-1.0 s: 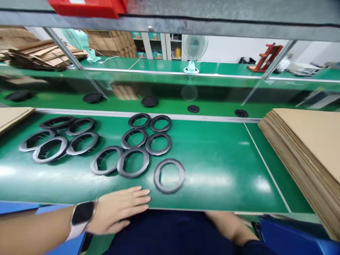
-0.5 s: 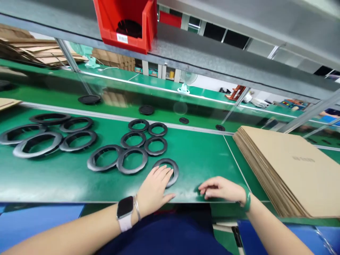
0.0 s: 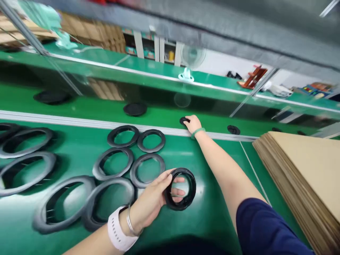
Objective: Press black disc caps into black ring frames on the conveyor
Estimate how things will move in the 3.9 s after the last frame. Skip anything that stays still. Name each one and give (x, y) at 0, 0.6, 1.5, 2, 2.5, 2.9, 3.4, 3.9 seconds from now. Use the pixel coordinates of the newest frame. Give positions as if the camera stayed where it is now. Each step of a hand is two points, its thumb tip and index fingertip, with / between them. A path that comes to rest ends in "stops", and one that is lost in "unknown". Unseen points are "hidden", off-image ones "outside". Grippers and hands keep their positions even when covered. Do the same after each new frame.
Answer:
black ring frame: (180, 189) (181, 180) (179, 174) stops
black disc cap: (184, 121) (191, 138) (188, 165) (185, 169) (186, 170) (186, 170) stops
left hand: (172, 174)/(177, 169) (177, 183)/(177, 175) (182, 188)/(176, 178) (182, 189)/(175, 177) (182, 189)/(174, 181) stops
right hand: (185, 121)/(184, 118) (191, 135)/(191, 136) (190, 170)/(188, 168) (188, 175)/(185, 172) (187, 173)/(184, 175) (187, 174)/(185, 178) (186, 176)/(181, 166) (187, 176)/(180, 168)

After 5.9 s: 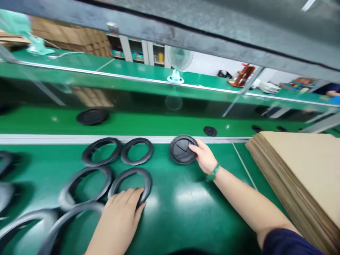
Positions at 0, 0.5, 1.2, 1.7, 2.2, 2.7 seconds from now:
black ring frame: (184, 149) (171, 130) stops
black disc cap: (184, 149) (171, 129) stops
black ring frame: (130, 187) (165, 188) (162, 186) stops
black disc cap: (210, 131) (205, 129) (167, 175) (162, 183) stops
left hand: (147, 204)/(147, 191) (162, 205)/(162, 201) (164, 203)/(156, 194) stops
right hand: (188, 145)/(186, 138) (200, 130)/(198, 125) (171, 174)/(168, 173) (166, 188)/(160, 186) (165, 186)/(162, 186) (163, 189)/(159, 179)

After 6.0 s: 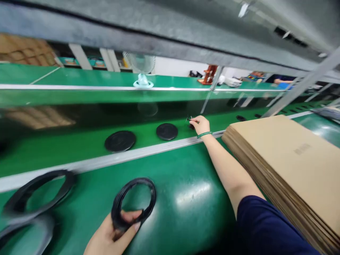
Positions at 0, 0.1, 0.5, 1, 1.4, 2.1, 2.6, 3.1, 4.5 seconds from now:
black ring frame: (134, 204) (132, 198) (127, 200) (128, 201) (129, 201) (127, 202) (127, 203) (121, 211) (180, 136)
black disc cap: (191, 123) (155, 145) (121, 199) (123, 202) (122, 203) (117, 205) (121, 204) (116, 213) (180, 136)
left hand: (142, 220)/(132, 218) (138, 218)/(129, 213) (139, 217)/(128, 205) (140, 218)/(129, 205) (139, 220)/(127, 208) (139, 220)/(128, 206) (140, 219)/(128, 209) (140, 219)/(127, 202) (145, 217)/(147, 214)
right hand: (191, 122)/(191, 121) (166, 138)/(165, 138) (133, 201)/(133, 201) (134, 200)/(138, 201) (136, 199)/(128, 194) (137, 203)/(127, 201) (134, 205)/(129, 199) (137, 190)/(137, 187) (144, 209)/(120, 201)

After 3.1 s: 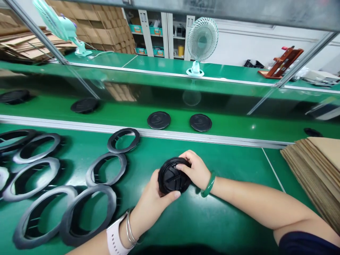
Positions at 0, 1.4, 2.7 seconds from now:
black ring frame: (175, 176) (238, 131) hidden
black disc cap: (175, 177) (238, 130) hidden
left hand: (178, 190)/(169, 172) (181, 191)/(183, 189) outside
right hand: (178, 165)/(178, 163) (177, 183)/(164, 168) unknown

